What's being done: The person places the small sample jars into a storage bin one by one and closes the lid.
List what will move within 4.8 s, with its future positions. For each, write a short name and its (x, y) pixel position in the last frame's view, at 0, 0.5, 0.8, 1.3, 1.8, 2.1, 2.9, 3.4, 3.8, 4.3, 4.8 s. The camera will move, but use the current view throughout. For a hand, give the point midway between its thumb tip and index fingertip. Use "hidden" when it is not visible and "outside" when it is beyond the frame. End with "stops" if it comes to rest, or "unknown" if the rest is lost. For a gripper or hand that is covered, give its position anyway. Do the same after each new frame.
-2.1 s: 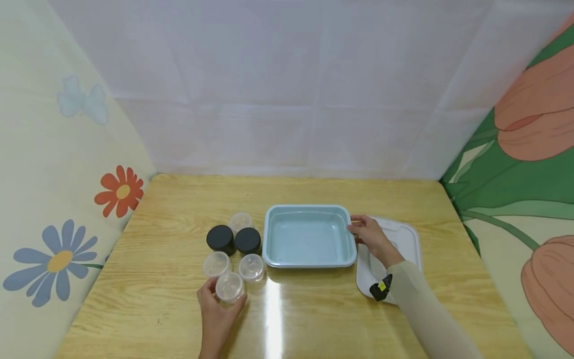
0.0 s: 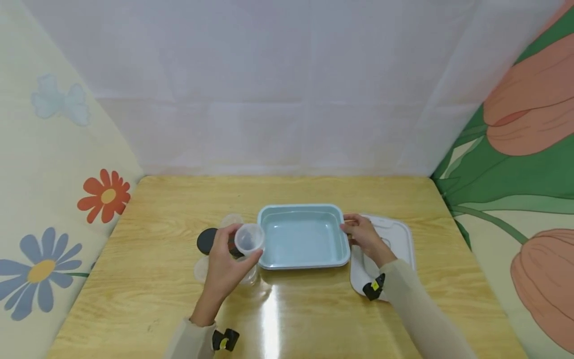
small clear plastic jar: (249, 239) (272, 227) (289, 219) (306, 217) (325, 222) stops
left hand: (242, 239) (264, 227) (281, 219) (299, 217) (317, 223) (318, 224) (317, 224) (313, 221) (309, 218) (301, 217) (280, 215)

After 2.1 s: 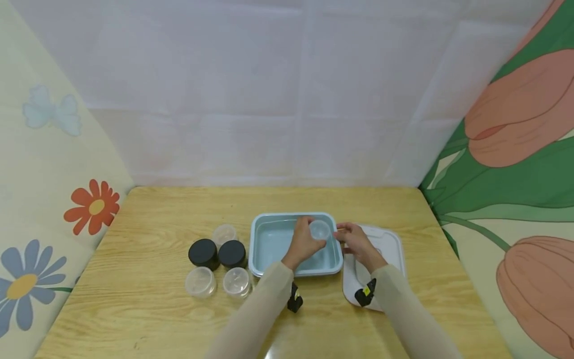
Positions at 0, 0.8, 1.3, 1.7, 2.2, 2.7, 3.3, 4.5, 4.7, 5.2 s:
left hand: (311, 232) (309, 233) (306, 230) (301, 227) (293, 225) (273, 224) (239, 232) (190, 262) (188, 265) (190, 277)

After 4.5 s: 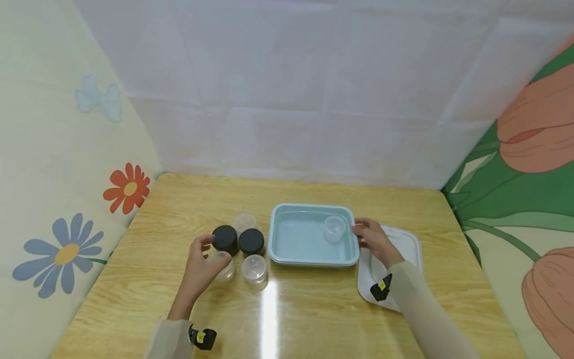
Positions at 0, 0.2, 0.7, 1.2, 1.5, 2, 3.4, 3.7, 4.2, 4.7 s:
small clear plastic jar: (222, 267) (222, 267) (220, 265) (220, 266) (220, 266) (220, 266) (231, 253) (240, 247) (259, 237) (282, 229)
left hand: (212, 246) (209, 249) (211, 260) (211, 266) (210, 266) (211, 265) (223, 253) (233, 247) (253, 239) (276, 229)

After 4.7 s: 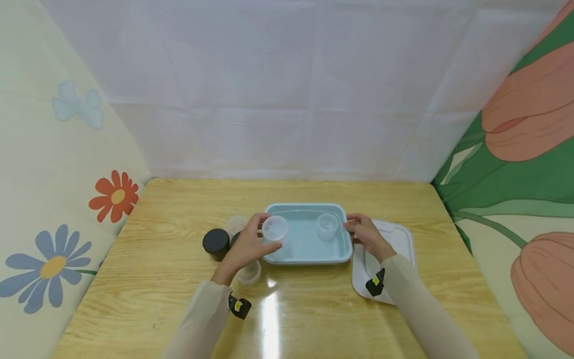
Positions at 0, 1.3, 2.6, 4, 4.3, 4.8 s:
small clear plastic jar: (274, 229) (320, 234) (328, 241) (330, 246) stops
left hand: (268, 230) (311, 236) (318, 244) (310, 241) (306, 238) (297, 232)

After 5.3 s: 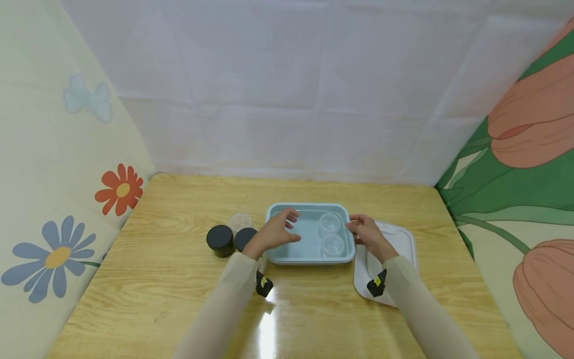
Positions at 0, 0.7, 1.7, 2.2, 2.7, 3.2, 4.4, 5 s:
left hand: (290, 226) (272, 224) (234, 242) (229, 252) (231, 258) (236, 267) (244, 267) (242, 267)

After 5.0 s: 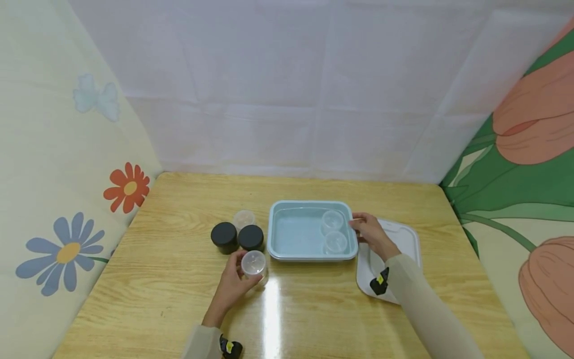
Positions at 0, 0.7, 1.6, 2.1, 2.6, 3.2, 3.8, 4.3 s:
small clear plastic jar: (254, 264) (258, 261) (257, 246) (262, 235) (275, 222) (291, 212) (300, 210) (306, 211)
left hand: (246, 263) (250, 260) (249, 245) (255, 235) (268, 223) (283, 211) (291, 209) (298, 212)

